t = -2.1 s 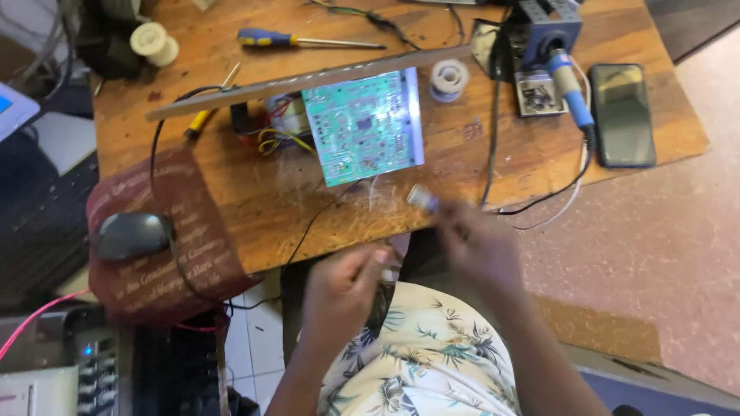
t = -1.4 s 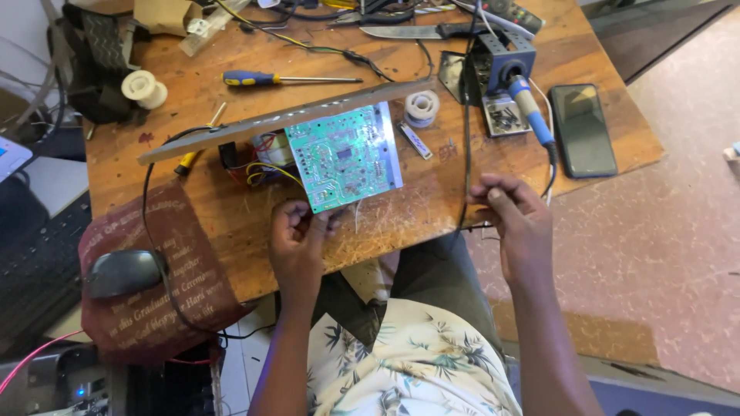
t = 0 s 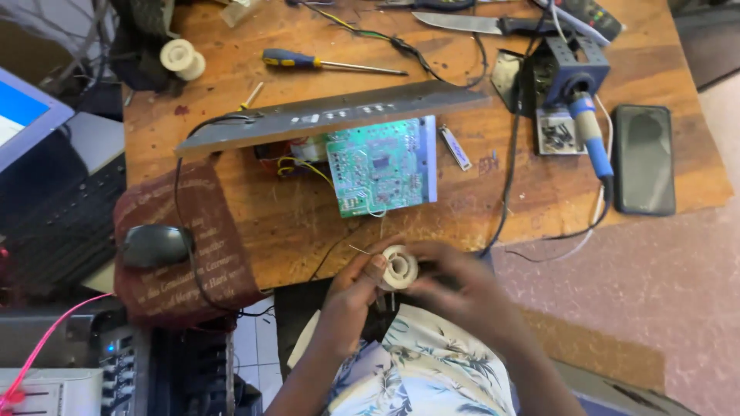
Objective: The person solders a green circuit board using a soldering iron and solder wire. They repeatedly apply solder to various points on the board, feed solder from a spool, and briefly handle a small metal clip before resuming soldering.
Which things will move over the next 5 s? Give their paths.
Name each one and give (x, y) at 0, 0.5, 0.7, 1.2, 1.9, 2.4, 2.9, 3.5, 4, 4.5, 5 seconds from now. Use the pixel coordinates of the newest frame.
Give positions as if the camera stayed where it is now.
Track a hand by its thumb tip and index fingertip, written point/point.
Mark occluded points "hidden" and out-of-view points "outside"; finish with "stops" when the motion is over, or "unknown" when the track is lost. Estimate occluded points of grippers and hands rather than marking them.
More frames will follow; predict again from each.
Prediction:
blue and grey soldering iron: (586, 121) (586, 121) (606, 121) (627, 148) (494, 190) (468, 189) (471, 184) stops
white solder wire spool: (397, 267) (371, 293) (372, 312) (361, 294) (297, 211) hidden hidden hidden hidden hidden hidden
left hand: (384, 259)/(402, 239) (381, 260)/(397, 277) (383, 268)/(403, 273) (366, 251)/(378, 269) (316, 200)/(324, 195) (319, 175)/(322, 166) (314, 176)/(325, 167) (317, 170)/(326, 166) (320, 175)/(330, 169) stops
right hand: (406, 289)/(400, 258) (585, 150)/(610, 129) (611, 129)/(615, 111) (648, 158)/(638, 141) (498, 187)/(490, 182) (473, 183)/(456, 181) (479, 174)/(457, 177) (484, 166)/(451, 178) (485, 170)/(452, 170) stops

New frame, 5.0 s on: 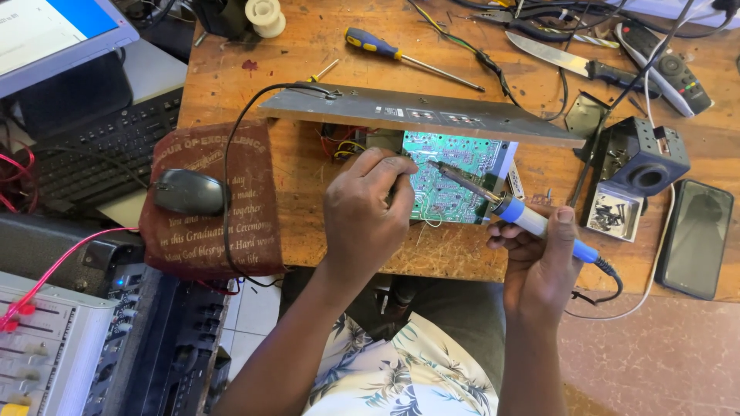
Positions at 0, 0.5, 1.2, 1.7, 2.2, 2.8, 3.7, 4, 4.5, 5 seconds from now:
blue and grey soldering iron: (530, 220) (528, 221) (617, 203) (568, 138) (565, 135) (610, 175) (624, 147) (613, 125) (589, 257) (534, 236)
white solder wire spool: hidden hidden (303, 195) hidden hidden (378, 274) (381, 220) (374, 226) hidden hidden
left hand: (402, 175)/(416, 173) (404, 174)/(418, 172) (329, 181)/(340, 168) unknown
right hand: (563, 217)/(524, 205) (564, 219)/(523, 206) (640, 227)/(631, 194) (548, 150)/(565, 130) (532, 144)/(555, 131) (581, 181)/(596, 199) (570, 174)/(602, 163) (559, 135)/(592, 128) (605, 279)/(592, 244) (548, 248)/(534, 206)

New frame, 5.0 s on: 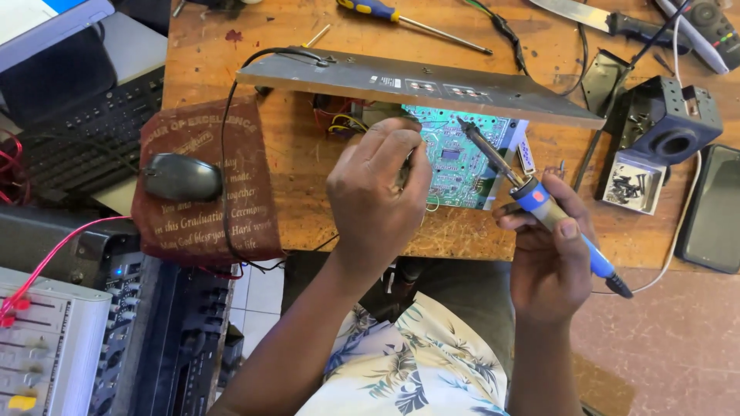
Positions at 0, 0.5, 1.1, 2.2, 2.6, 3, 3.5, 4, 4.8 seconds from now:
left hand: (417, 144)/(422, 147) (422, 141)/(426, 146) (422, 139)/(425, 145) (431, 129)/(425, 144) (431, 130)/(427, 145) (432, 129)/(428, 146) (426, 138)/(426, 153) stops
right hand: (564, 226)/(548, 180) (557, 219)/(539, 180) (553, 218)/(540, 181) (557, 220)/(542, 181) (553, 219)/(539, 180) (551, 221)/(537, 182) (581, 225)/(563, 186) (567, 221)/(552, 184) (571, 225)/(555, 183)

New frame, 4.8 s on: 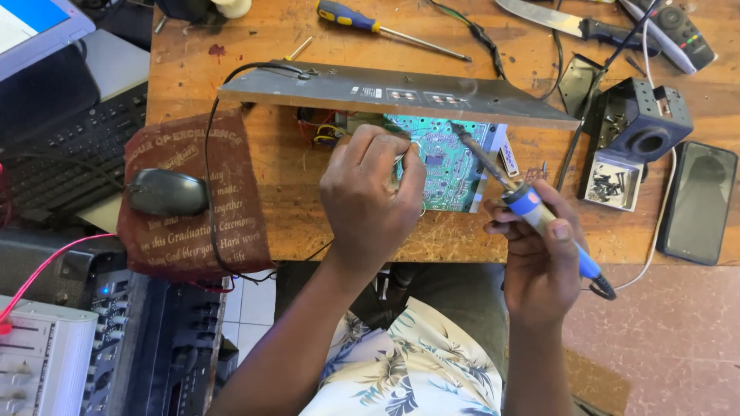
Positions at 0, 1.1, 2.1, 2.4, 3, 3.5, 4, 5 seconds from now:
blue and grey soldering iron: (536, 216) (532, 219) (574, 244) (570, 232) (568, 232) (573, 237) (572, 233) (580, 230)
white solder wire spool: hidden hidden (318, 205) (347, 195) (344, 192) (336, 193) stops
green circuit board with attached dark panel: (439, 162) (439, 162) (439, 162) (439, 162) (439, 162) (439, 162) (441, 163) (454, 146)
left hand: (407, 149)/(410, 155) (414, 144)/(411, 155) (343, 189)/(342, 182) (360, 193)/(361, 173) (362, 205)/(361, 177) (398, 234)/(375, 176) (403, 212)/(379, 161) (425, 205)/(396, 158)
right hand: (552, 227)/(536, 187) (547, 235)/(536, 193) (598, 240)/(565, 223) (593, 231)/(560, 213) (593, 229)/(557, 207) (599, 228)/(561, 216) (600, 224)/(558, 211) (597, 227)/(572, 211)

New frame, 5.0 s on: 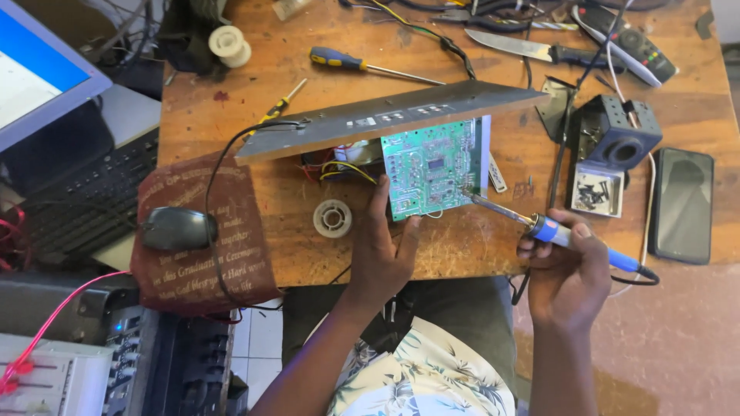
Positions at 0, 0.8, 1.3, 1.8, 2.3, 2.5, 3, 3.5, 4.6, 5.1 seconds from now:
blue and grey soldering iron: (562, 236) (563, 226) (564, 226) (562, 227) (562, 227) (573, 223) (562, 210) (564, 210) (554, 209) (552, 205)
right hand: (577, 232)/(553, 218) (582, 224)/(559, 202) (581, 225)/(561, 203) (578, 229)/(559, 207) (579, 226)/(559, 207) (589, 221)/(567, 203) (581, 209)/(560, 187) (582, 213)/(564, 189) (574, 211)/(553, 184) (573, 210)/(553, 182)

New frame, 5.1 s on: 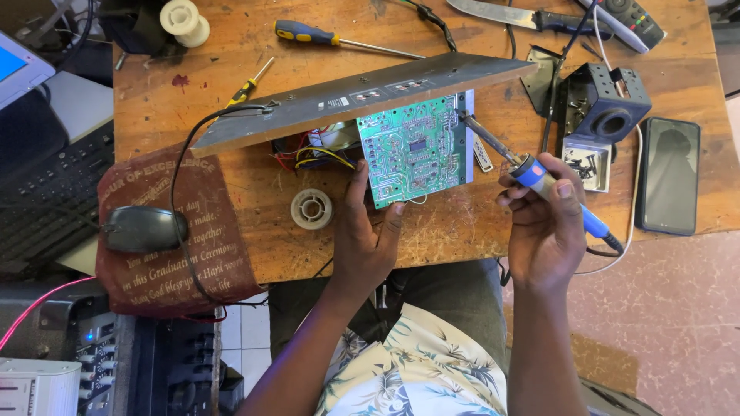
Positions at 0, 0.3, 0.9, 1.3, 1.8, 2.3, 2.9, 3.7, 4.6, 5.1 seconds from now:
blue and grey soldering iron: (542, 185) (541, 187) (537, 187) (534, 188) (532, 190) (534, 192) (526, 194) (524, 187) (526, 194) (545, 240)
left hand: (398, 208)/(364, 164) (399, 209)/(363, 164) (398, 209)/(362, 164) (397, 210)/(361, 165) (400, 209)/(362, 165) (400, 209)/(364, 167) (398, 210)/(364, 166) (395, 214)/(361, 169) (406, 294)/(407, 291) (410, 304)/(413, 295)
right hand: (564, 189)/(543, 160) (562, 190)/(542, 161) (557, 191)/(536, 161) (555, 192)/(535, 162) (552, 194)/(532, 166) (555, 195)/(533, 169) (549, 203)/(535, 174) (544, 199)/(528, 162) (546, 200)/(524, 166) (561, 237)/(544, 210)

